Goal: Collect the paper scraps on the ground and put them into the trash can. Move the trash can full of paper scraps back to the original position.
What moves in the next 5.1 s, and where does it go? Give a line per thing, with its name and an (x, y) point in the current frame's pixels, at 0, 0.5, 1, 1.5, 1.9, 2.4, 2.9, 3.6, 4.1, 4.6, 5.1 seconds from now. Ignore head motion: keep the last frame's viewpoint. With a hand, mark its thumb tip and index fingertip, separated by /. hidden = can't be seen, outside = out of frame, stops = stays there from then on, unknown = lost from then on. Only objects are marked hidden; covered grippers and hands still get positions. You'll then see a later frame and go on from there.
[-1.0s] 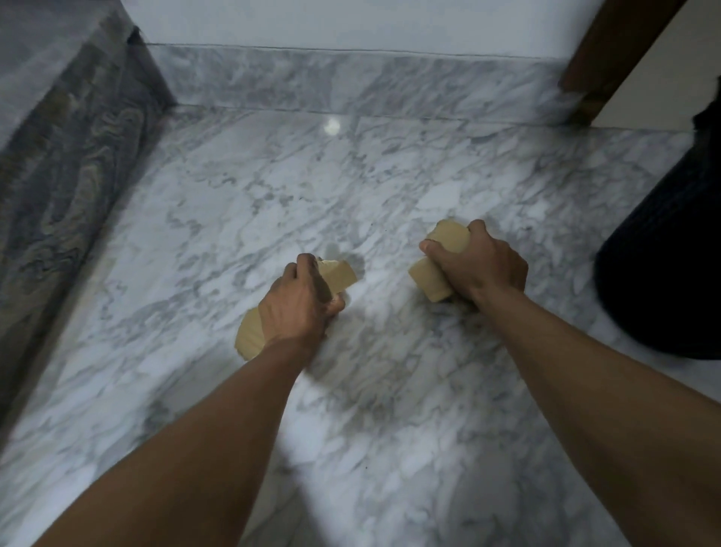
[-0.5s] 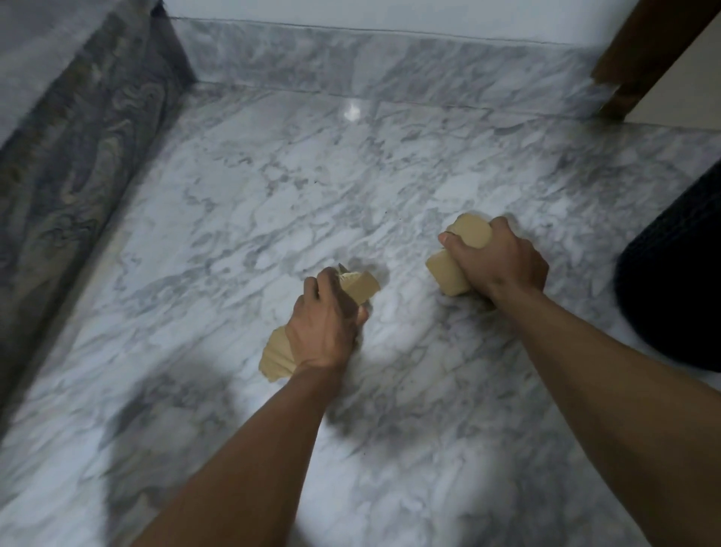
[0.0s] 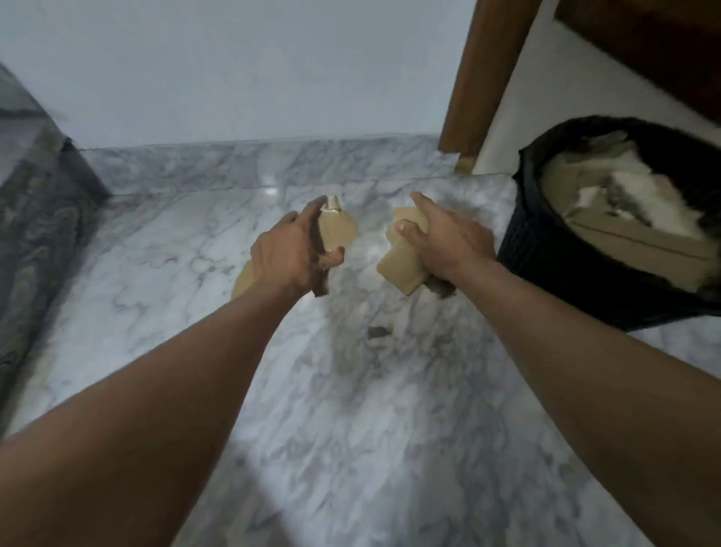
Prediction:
bunch of brown cardboard scraps: (315, 248) (576, 41) (619, 183) (582, 196) hidden hidden hidden hidden hidden hidden hidden
bunch of brown cardboard scraps: (408, 253) (654, 134) (710, 232) (710, 232) hidden hidden hidden hidden hidden hidden hidden
black mesh trash can: (614, 231) (614, 231) (614, 231) (621, 234) outside hidden hidden hidden hidden hidden hidden
left hand: (340, 249)/(323, 198) (616, 36)/outside outside/(643, 100) (535, 180)/(562, 135) (690, 177)/outside unknown
right hand: (402, 216)/(413, 186) (705, 65)/outside outside outside outside unknown

